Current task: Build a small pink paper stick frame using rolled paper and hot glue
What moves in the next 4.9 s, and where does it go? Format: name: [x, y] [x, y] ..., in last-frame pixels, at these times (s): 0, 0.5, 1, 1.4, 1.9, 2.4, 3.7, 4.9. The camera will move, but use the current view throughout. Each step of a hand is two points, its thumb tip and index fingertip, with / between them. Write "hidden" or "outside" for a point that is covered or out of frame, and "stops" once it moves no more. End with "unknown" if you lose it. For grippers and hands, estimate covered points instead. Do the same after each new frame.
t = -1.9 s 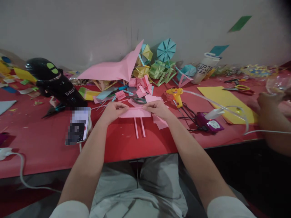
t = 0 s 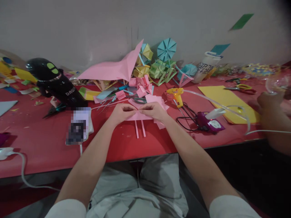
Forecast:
left hand: [139, 112]/[137, 111] [139, 114]/[137, 112] [139, 115]/[137, 113] [138, 115]/[137, 113] [138, 114]/[137, 114] [138, 115]/[137, 113] [137, 115]/[136, 114] [139, 119]/[139, 115]

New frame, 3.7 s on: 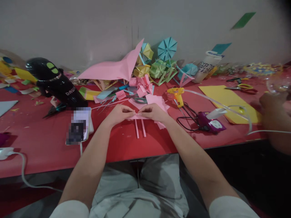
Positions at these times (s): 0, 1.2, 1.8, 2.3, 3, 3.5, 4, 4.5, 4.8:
pink paper rolled into a stick: [137, 116] [138, 116] [141, 114] [141, 113] [141, 113] [147, 112] [148, 120] stops
left hand: [137, 115]/[136, 114] [139, 119]/[139, 115] [143, 114]/[138, 112] [142, 114]/[138, 113] [144, 114]/[137, 114] [145, 114]/[140, 113] [149, 126]/[146, 108] [149, 129]/[146, 111] [149, 129]/[147, 112]
right hand: [138, 115]/[138, 114] [139, 113]/[141, 107] [138, 109]/[142, 110] [137, 111]/[141, 111] [138, 111]/[141, 111] [143, 112]/[146, 112] [143, 118]/[145, 111] [144, 119]/[144, 113] [146, 117]/[149, 112]

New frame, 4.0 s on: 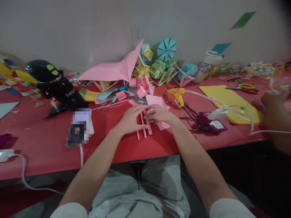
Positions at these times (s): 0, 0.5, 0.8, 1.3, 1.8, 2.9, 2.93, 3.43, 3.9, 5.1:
yellow hot glue gun: [177, 94] [177, 94] [177, 94] [177, 94] [179, 92] [160, 105] [160, 105] [161, 105] [162, 110] [166, 117]
right hand: [144, 119]/[145, 112] [144, 119]/[144, 114] [146, 117]/[149, 113] [176, 100]/[183, 99] [174, 99]/[175, 97] [160, 111]/[164, 111] [160, 111]/[164, 111] [161, 112]/[166, 112] [163, 116]/[164, 115] [167, 123]/[165, 120]

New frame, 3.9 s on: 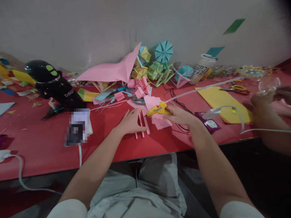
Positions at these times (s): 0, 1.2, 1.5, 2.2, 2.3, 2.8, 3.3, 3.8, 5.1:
yellow hot glue gun: [159, 110] [162, 116] [163, 117] [165, 121] [165, 122] [164, 122] [163, 120] [162, 118] [177, 93]
right hand: [160, 116]/[161, 115] [164, 122]/[163, 120] [164, 123]/[161, 120] unknown

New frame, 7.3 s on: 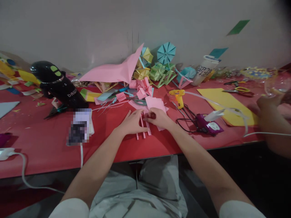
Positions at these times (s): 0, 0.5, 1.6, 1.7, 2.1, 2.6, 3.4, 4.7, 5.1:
right hand: [144, 119]/[151, 117] [145, 119]/[151, 117] [146, 119]/[151, 117] [146, 119]/[151, 117] [147, 118]/[151, 117] [147, 118]/[151, 117] [154, 116]/[148, 113] [145, 119]/[151, 118] [146, 119]/[151, 118]

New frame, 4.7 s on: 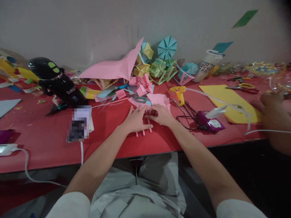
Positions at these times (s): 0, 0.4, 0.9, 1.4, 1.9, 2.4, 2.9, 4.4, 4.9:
right hand: [145, 116]/[150, 115] [146, 116]/[150, 115] [152, 105]/[154, 106] [150, 95]/[151, 98] [147, 98]/[147, 101] stops

